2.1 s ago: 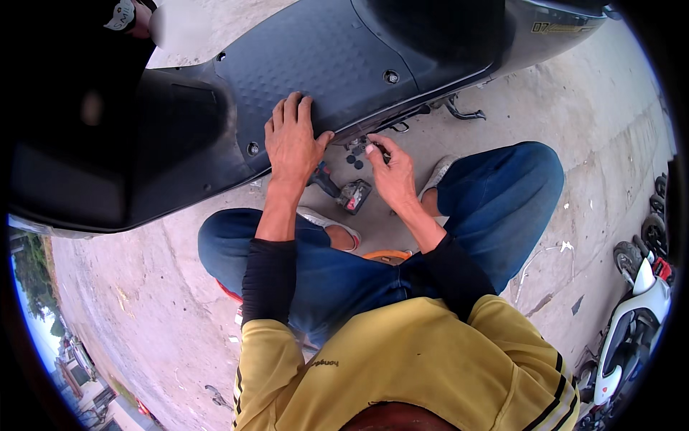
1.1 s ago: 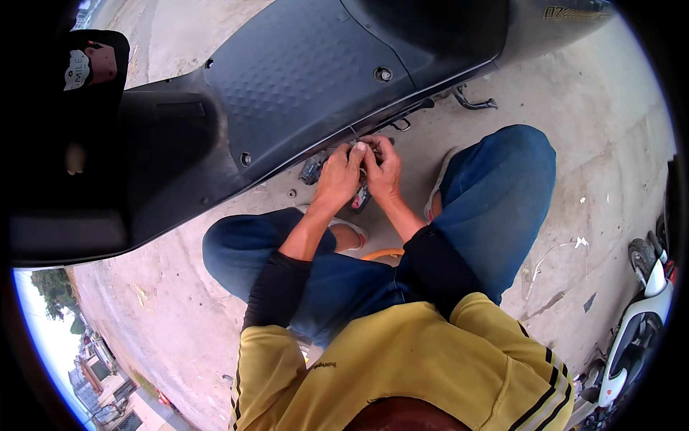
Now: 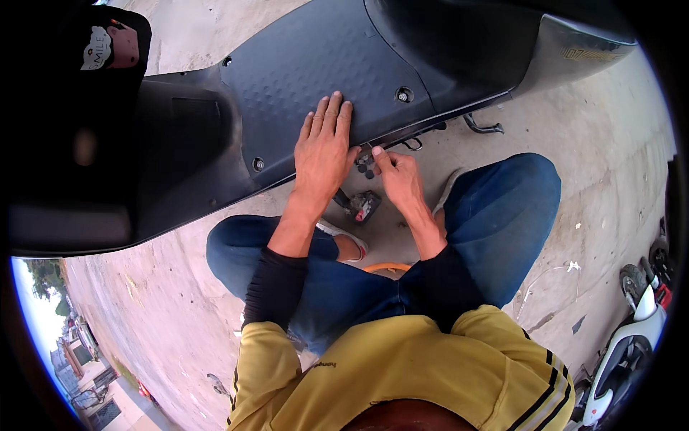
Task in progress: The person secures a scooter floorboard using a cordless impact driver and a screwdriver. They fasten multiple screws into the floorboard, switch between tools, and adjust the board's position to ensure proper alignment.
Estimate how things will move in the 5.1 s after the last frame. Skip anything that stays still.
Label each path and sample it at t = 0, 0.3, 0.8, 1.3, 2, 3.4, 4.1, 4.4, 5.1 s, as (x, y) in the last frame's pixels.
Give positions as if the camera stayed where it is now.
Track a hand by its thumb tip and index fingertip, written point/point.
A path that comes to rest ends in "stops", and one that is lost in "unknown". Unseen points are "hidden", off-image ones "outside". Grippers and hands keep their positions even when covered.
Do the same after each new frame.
small black-handled screwdriver: hidden hidden hidden hidden (446, 106) (434, 79) hidden hidden hidden
left hand: (352, 149)/(348, 104) (352, 147)/(351, 102) (352, 138)/(359, 104) (364, 135)/(363, 106) (362, 130)/(360, 106) (269, 154)/(286, 164) (316, 139)/(314, 164) (325, 36)/(300, 27) (373, 18)/outside
right hand: (375, 149)/(377, 171) (369, 147)/(370, 159) (370, 146)/(372, 166) (374, 146)/(378, 163) (417, 92)/(422, 107) (404, 80)/(419, 87) (402, 81)/(419, 88) (401, 89)/(419, 100) (404, 92)/(418, 109)

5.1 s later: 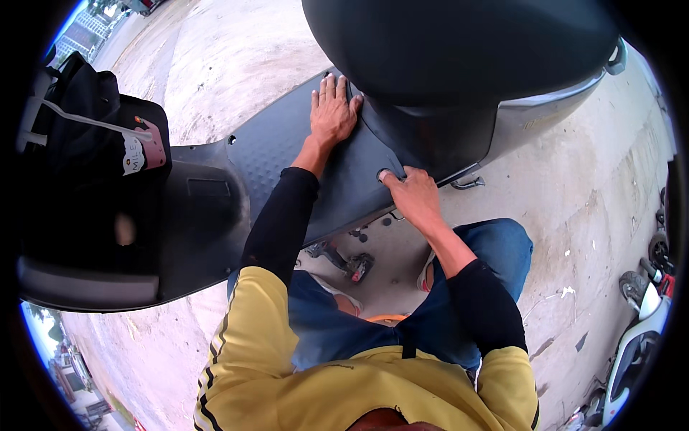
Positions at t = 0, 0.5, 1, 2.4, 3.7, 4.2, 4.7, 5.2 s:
small black-handled screwdriver: hidden hidden (367, 166) (389, 182) (336, 128) (342, 122) (338, 126) (344, 120)
right hand: (385, 173)/(399, 184) (380, 161)/(395, 173) (370, 170)/(380, 181) (380, 180)/(406, 190) (347, 161)/(354, 160) (347, 166)/(353, 163) (345, 171)/(351, 165) (349, 180)/(355, 169)

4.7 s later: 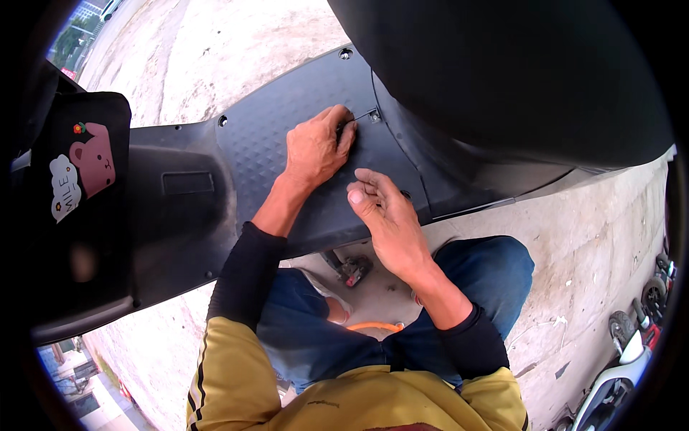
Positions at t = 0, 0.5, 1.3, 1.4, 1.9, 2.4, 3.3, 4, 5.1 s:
small black-handled screwdriver: (351, 121) (360, 114) (353, 284) (356, 281) hidden hidden hidden hidden hidden
long screwdriver with teal handle: hidden hidden hidden hidden hidden hidden (304, 394) hidden (291, 85)
left hand: (350, 125)/(343, 122) (365, 121)/(360, 110) (348, 289)/(350, 278) (349, 287)/(351, 277) (347, 239)/(343, 229) (337, 257)/(328, 244) (310, 375)/(307, 372) (334, 376)/(331, 377) (312, 118)/(315, 99)
right hand: (352, 190)/(361, 175) (356, 201)/(365, 181) (410, 264)/(424, 262) (415, 266)/(428, 263) (406, 275)/(416, 270) (388, 260)/(401, 251) (418, 245)/(429, 245) (386, 275)/(398, 266) (252, 105)/(177, 5)

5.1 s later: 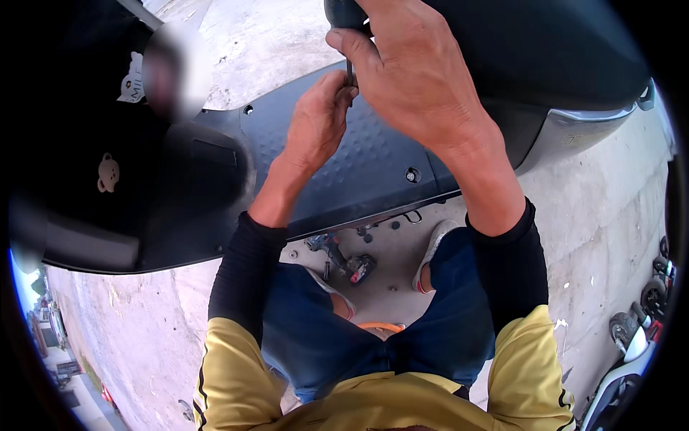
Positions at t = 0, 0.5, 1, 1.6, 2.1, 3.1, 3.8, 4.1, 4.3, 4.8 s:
long screwdriver with teal handle: (349, 48) (352, 71) (355, 91) (352, 87) (348, 84) (320, 88) (344, 85) (342, 75) (340, 69) (336, 54)
left hand: (346, 91)/(349, 78) (371, 101)/(381, 89) (376, 97)/(385, 87) (374, 101)/(383, 89) (362, 62)/(365, 56) (360, 58)/(362, 47) (373, 67)/(376, 48) (371, 59)/(366, 43) (379, 59)/(372, 34) (375, 58)/(370, 40)
right hand: (338, 41)/outside (343, 36)/(327, 12) (347, 30)/(332, 13) (346, 33)/(333, 15) (359, 47)/(362, 45) (323, 30)/(334, 29) (326, 33)/(324, 22) (339, 40)/(333, 13) (357, 52)/(343, 21) (357, 48)/(337, 19)

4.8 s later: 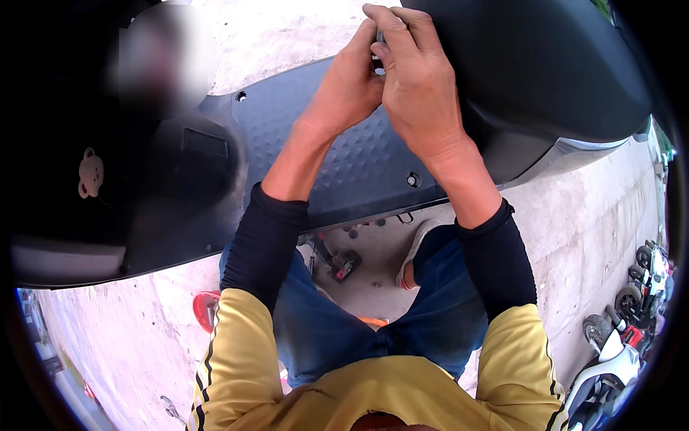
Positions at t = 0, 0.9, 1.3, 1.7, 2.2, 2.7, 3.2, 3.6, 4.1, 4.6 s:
long screwdriver with teal handle: (380, 59) (396, 51) (395, 48) (381, 62) (384, 57) (382, 57) (385, 64) stops
left hand: (396, 61)/(393, 40) (397, 53)/(381, 49) (399, 61)/(385, 48) (400, 63)/(394, 52) (389, 62)/(382, 51) (395, 60)/(384, 44) (397, 57)/(392, 42) stops
right hand: (386, 50)/(371, 15) (395, 40)/(383, 7) (397, 41)/(383, 10) (382, 42)/(371, 8) (386, 43)/(376, 6) (383, 38)/outside (386, 32)/outside stops

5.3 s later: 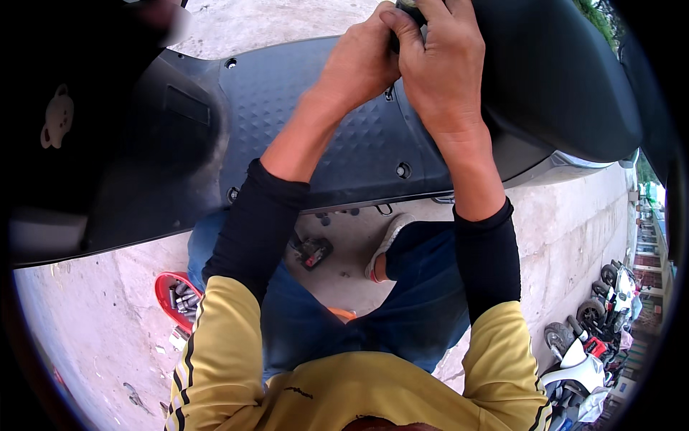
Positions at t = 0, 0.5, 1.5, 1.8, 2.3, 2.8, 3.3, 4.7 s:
long screwdriver with teal handle: (396, 47) (402, 47) (398, 50) (399, 53) (398, 54) (396, 60) (394, 83) (478, 189)
left hand: (408, 34)/(408, 17) (412, 44)/(404, 27) (405, 58)/(401, 48) (399, 59)/(394, 50) (403, 66)/(400, 58) (401, 66)/(398, 59) (400, 74)/(393, 65) (383, 93)/(379, 89)
right hand: (408, 8)/outside (417, 22)/(408, 14) (402, 23)/(395, 15) (401, 21)/(393, 11) (399, 27)/(394, 19) (404, 35)/(387, 15) (401, 45)/(384, 22) (495, 208)/(504, 204)

